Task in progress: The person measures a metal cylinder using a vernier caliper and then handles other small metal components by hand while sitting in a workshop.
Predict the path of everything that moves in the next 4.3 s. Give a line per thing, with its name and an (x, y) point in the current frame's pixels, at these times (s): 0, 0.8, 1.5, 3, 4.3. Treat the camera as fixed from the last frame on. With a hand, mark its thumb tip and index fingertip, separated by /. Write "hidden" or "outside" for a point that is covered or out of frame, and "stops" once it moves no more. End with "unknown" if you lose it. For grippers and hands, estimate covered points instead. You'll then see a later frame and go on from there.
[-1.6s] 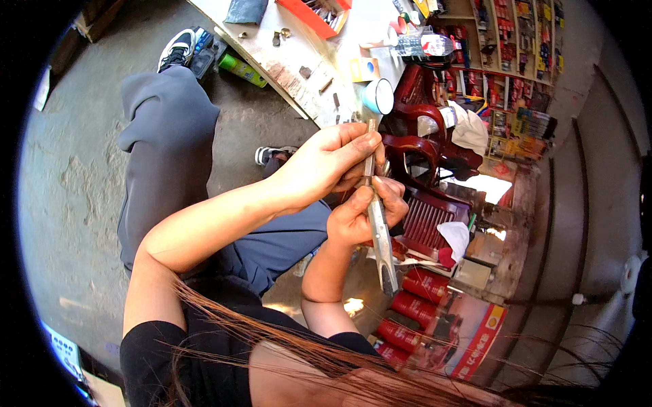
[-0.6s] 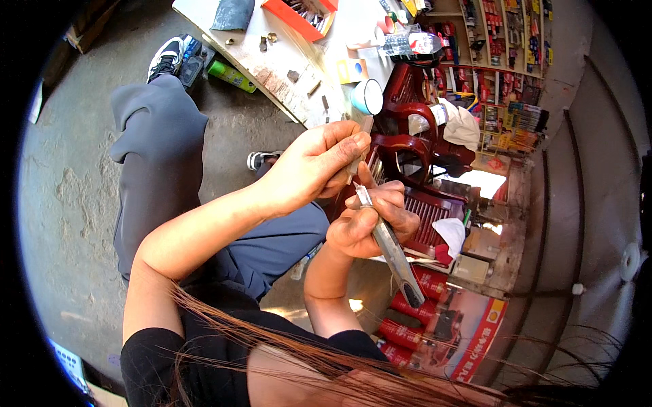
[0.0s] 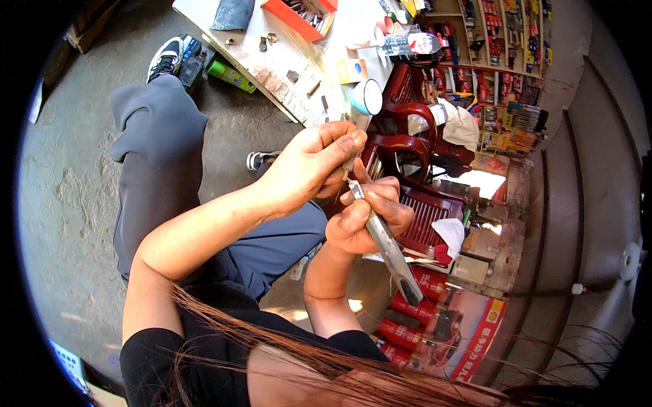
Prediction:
silver utility knife: (385, 244) (391, 239) (388, 237) (386, 231) (386, 232)
small gray-brown rod workpiece: (356, 146) (354, 146) (351, 144) (343, 140) (342, 140)
left hand: (358, 137)/(354, 156) (364, 138)/(352, 154) (362, 135)/(348, 151) (352, 127)/(348, 151) (355, 133)/(342, 148)
right hand: (362, 205)/(373, 191) (367, 205)/(377, 192) (364, 199)/(376, 188) (358, 185)/(369, 183) (359, 189)/(368, 184)

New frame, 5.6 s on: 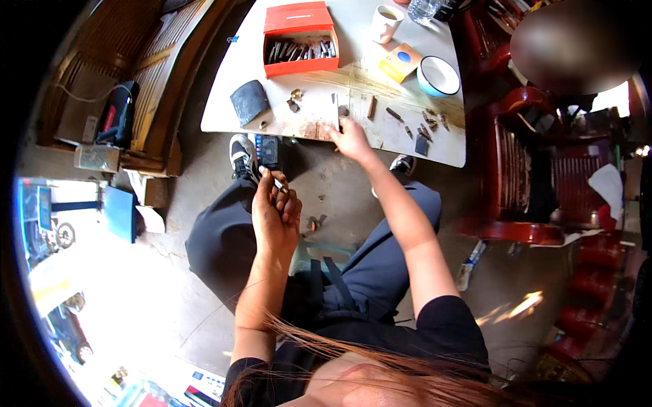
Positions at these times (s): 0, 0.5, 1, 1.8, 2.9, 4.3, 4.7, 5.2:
silver utility knife: (335, 113) (363, 110) stops
small gray-brown rod workpiece: (273, 179) (310, 181) (301, 170) (207, 160) (157, 221) (197, 215) (205, 215) (198, 214)
small dark sandpaper piece: (422, 144) (422, 144) (424, 146) (401, 186) (138, 225) (162, 213) (162, 218) (169, 189)
left hand: (266, 173)/(282, 177) (302, 174)/(315, 179) (294, 165)/(303, 173) (209, 158)/(222, 165) (159, 218)/(160, 208) (200, 221)/(196, 207) (210, 224)/(206, 211) (195, 217)/(202, 207)
right hand: (326, 128)/(334, 133) (373, 117)/(384, 114) (420, 132)/(430, 132) (391, 182)/(395, 177) (160, 195)/(162, 195) (195, 203)/(198, 196) (196, 205)/(198, 196) (203, 141)/(206, 160)

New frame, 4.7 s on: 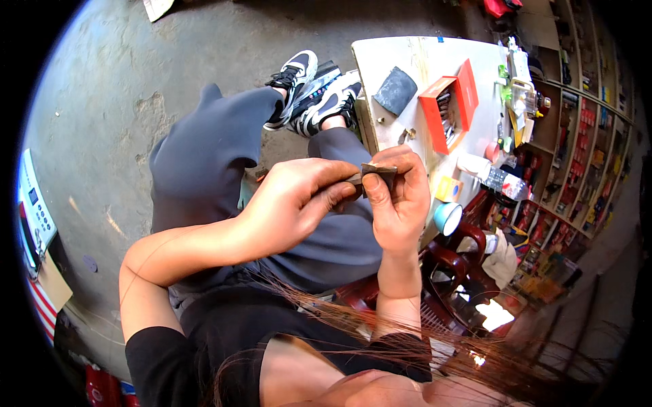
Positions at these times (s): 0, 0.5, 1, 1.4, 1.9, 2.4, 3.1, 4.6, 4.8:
small gray-brown rod workpiece: (347, 181) (358, 185) (336, 164) (318, 156) (337, 183) (354, 196) (364, 190) (362, 187) (359, 188)
small dark sandpaper piece: (379, 176) (426, 174) (396, 169) (381, 165) (410, 190) (406, 202) (410, 199) (406, 190) (399, 189)
left hand: (345, 200)/(352, 180) (361, 192)/(367, 183) (362, 202)/(360, 173) (345, 177)/(345, 165) (364, 201)/(363, 187) (375, 214)/(372, 199) (361, 201)/(368, 181) (359, 195)/(363, 191) (357, 197)/(361, 193)
right hand: (368, 174)/(378, 171) (439, 152)/(428, 174) (416, 160)/(404, 152) (392, 162)/(390, 154) (406, 202)/(412, 184) (390, 215)/(396, 197) (381, 200)/(394, 183) (405, 195)/(401, 180) (381, 185)/(386, 177)

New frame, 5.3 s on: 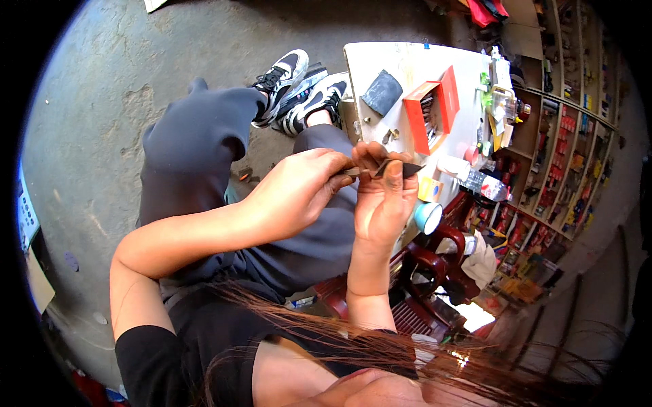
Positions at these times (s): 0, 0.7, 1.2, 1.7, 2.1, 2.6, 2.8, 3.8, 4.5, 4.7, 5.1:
small gray-brown rod workpiece: (347, 173) (347, 167) (342, 168) (322, 146) (324, 150) (338, 163) (344, 168) (327, 199) (329, 208) (330, 216) (320, 224)
small dark sandpaper piece: (398, 169) (389, 165) (390, 167) (367, 160) (371, 158) (367, 163) (419, 174) (375, 188) (368, 195) (366, 201) (363, 203)
left hand: (342, 184)/(346, 169) (343, 178)/(345, 161) (340, 177)/(347, 168) (325, 174)/(338, 153) (323, 163)/(323, 141) (329, 191)/(346, 184) (347, 176)/(343, 172) (325, 209)/(334, 185) (333, 218)/(338, 195) (330, 219)/(340, 198) (317, 230)/(330, 204)
right hand: (398, 167)/(392, 159) (384, 164)/(379, 153) (380, 167)/(383, 157) (352, 155)/(357, 158) (359, 157)/(356, 155) (355, 162)/(357, 162) (421, 169)/(412, 160) (371, 202)/(356, 190) (359, 214)/(356, 200) (361, 214)/(358, 193) (356, 221)/(354, 199)

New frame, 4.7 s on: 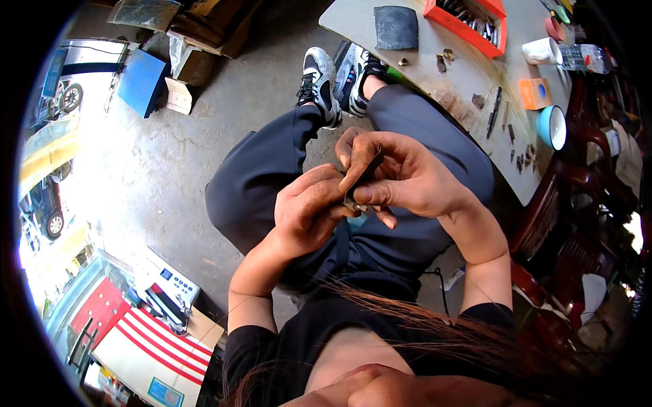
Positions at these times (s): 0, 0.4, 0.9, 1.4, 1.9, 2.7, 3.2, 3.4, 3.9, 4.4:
small gray-brown rod workpiece: (350, 205) (350, 215) (362, 220) (358, 222) (363, 225) (362, 223) (366, 218) (360, 204) (366, 202) (364, 212)
small dark sandpaper piece: (364, 177) (361, 182) (384, 152) (375, 184) (369, 190) (371, 189) (375, 183) (383, 165) (365, 168) (365, 178)
left hand: (358, 206)/(349, 183) (353, 221)/(350, 192) (367, 233)/(367, 209) (364, 226)/(362, 203) (363, 226)/(364, 206) (367, 219)/(366, 202) (366, 214)/(371, 201) (351, 214)/(369, 172) (362, 195)/(363, 186) (362, 205)/(363, 192)
right hand: (360, 196)/(350, 174) (356, 206)/(348, 182) (378, 178)/(367, 165) (378, 210)/(388, 187) (371, 217)/(387, 192) (371, 216)/(391, 190) (376, 212)/(388, 185) (382, 191)/(382, 174) (370, 193)/(367, 170) (368, 204)/(369, 181)

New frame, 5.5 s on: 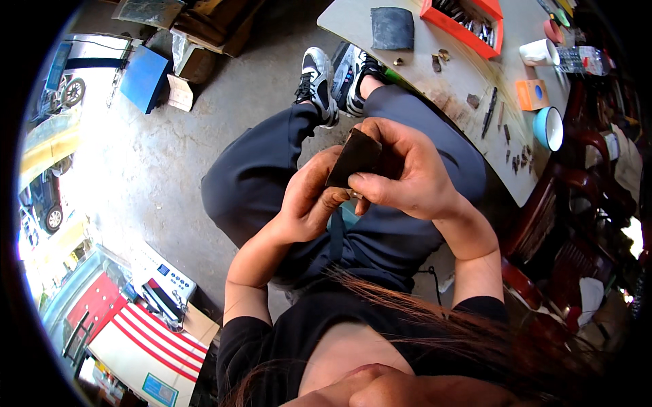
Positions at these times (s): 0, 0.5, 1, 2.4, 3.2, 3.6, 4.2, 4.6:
small gray-brown rod workpiece: (351, 192) (340, 188) (343, 193) (340, 194) (339, 202) (343, 202) stops
small dark sandpaper piece: (354, 158) (362, 155) (360, 161) (383, 164) (374, 176) stops
left hand: (347, 189)/(354, 177) (343, 198)/(338, 178) (343, 199)/(333, 180) (339, 203)/(341, 176) (339, 206)/(335, 189) (343, 208)/(341, 188) (347, 208)/(344, 189) (350, 212)/(343, 188)
right hand: (357, 184)/(354, 164) (362, 183)/(359, 156) (356, 187)/(360, 167) (370, 185)/(359, 167) (358, 199)/(367, 188) stops

